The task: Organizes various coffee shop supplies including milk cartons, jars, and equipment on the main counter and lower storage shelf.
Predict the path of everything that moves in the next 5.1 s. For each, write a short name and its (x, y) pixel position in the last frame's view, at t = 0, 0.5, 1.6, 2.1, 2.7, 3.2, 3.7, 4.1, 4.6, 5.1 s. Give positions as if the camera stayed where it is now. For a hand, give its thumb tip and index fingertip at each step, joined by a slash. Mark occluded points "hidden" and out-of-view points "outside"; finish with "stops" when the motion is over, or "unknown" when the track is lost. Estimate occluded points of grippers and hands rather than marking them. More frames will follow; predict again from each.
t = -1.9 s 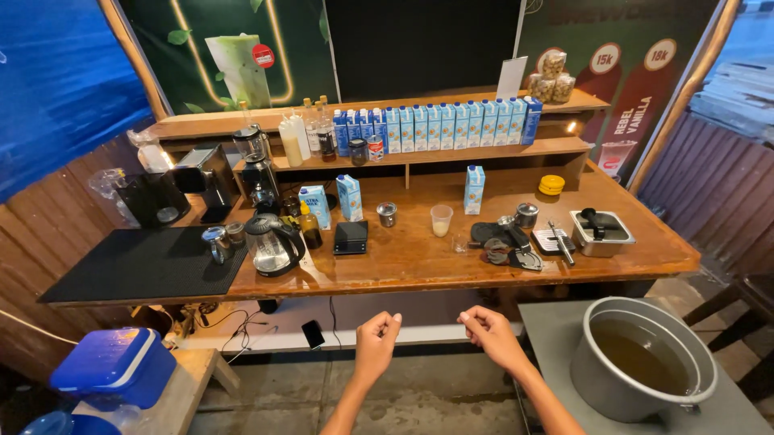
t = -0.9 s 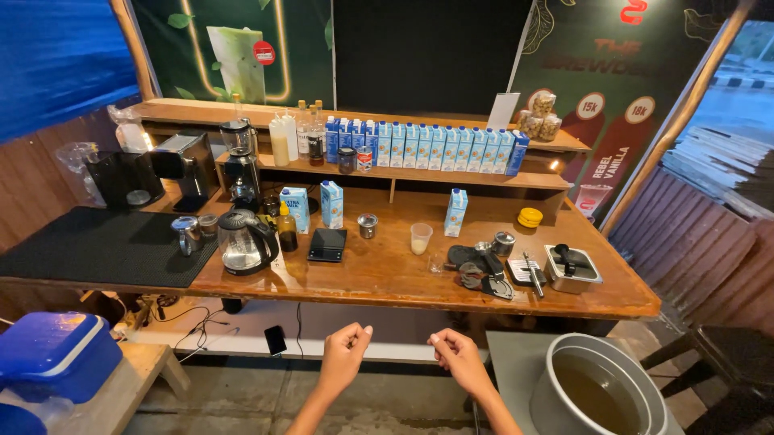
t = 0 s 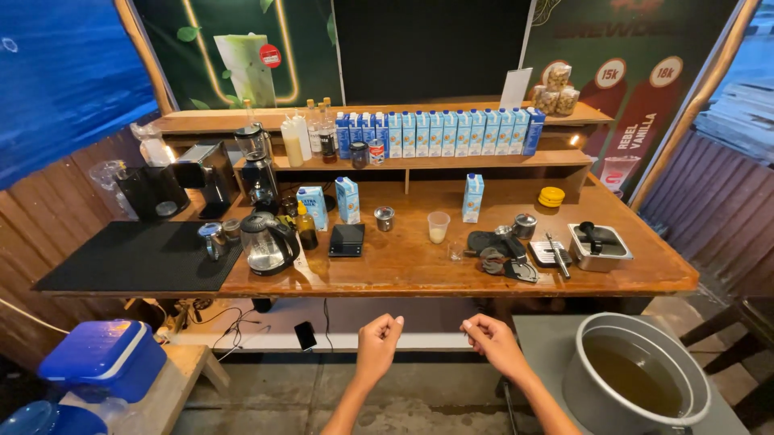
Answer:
left hand: (401, 319)/(391, 338) (404, 322)/(394, 341) (407, 317)/(395, 336) (409, 311)/(400, 326) (405, 299)/(402, 309) (402, 285)/(400, 293) (400, 278)/(400, 279) (414, 269)/(414, 267) (437, 246)/(437, 244) (449, 249)/(446, 242)
right hand: (467, 325)/(464, 333) (469, 329)/(465, 336) (479, 322)/(475, 331) (489, 315)/(483, 323) (487, 302)/(484, 303) (481, 289)/(479, 291) (476, 282)/(476, 281) (473, 271)/(475, 267) (475, 247)/(476, 245) (472, 241)/(471, 236)

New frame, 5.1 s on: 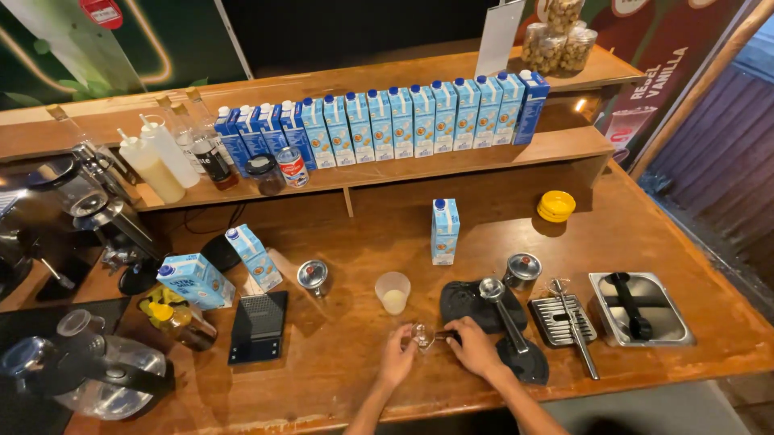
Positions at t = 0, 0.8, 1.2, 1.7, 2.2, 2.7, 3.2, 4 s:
small glass measuring cup with dark handle: (423, 337) (423, 334) (428, 318) (437, 294) (428, 279) (420, 276) (420, 279) (440, 300)
left hand: (415, 338)/(412, 324) (415, 335)/(418, 324) (410, 320)/(416, 310) (426, 321)/(425, 301) (422, 311)/(423, 292) (418, 308)/(421, 292) (419, 310)/(424, 294) (432, 328)/(430, 307)
right hand: (449, 339)/(448, 327) (443, 340)/(445, 330) (448, 322)/(442, 318) (453, 308)/(449, 302) (437, 298)/(439, 290) (420, 297)/(427, 287) (420, 301)/(428, 291) (443, 324)/(445, 316)

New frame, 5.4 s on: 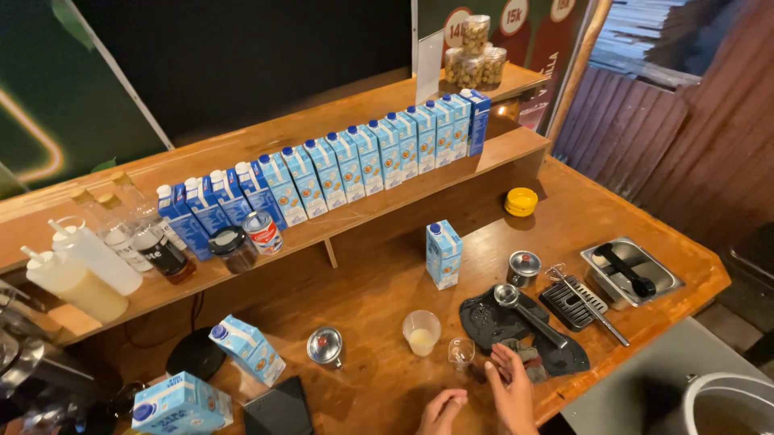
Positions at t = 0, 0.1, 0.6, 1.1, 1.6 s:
left hand: (458, 398)/(463, 393) (458, 397)/(464, 394) (474, 321)/(484, 319) (475, 184)/(472, 176) (485, 159)/(470, 145)
right hand: (491, 363)/(496, 345) (496, 365)/(493, 346) (496, 293)/(492, 289) (522, 167)/(508, 167) (501, 142)/(491, 141)

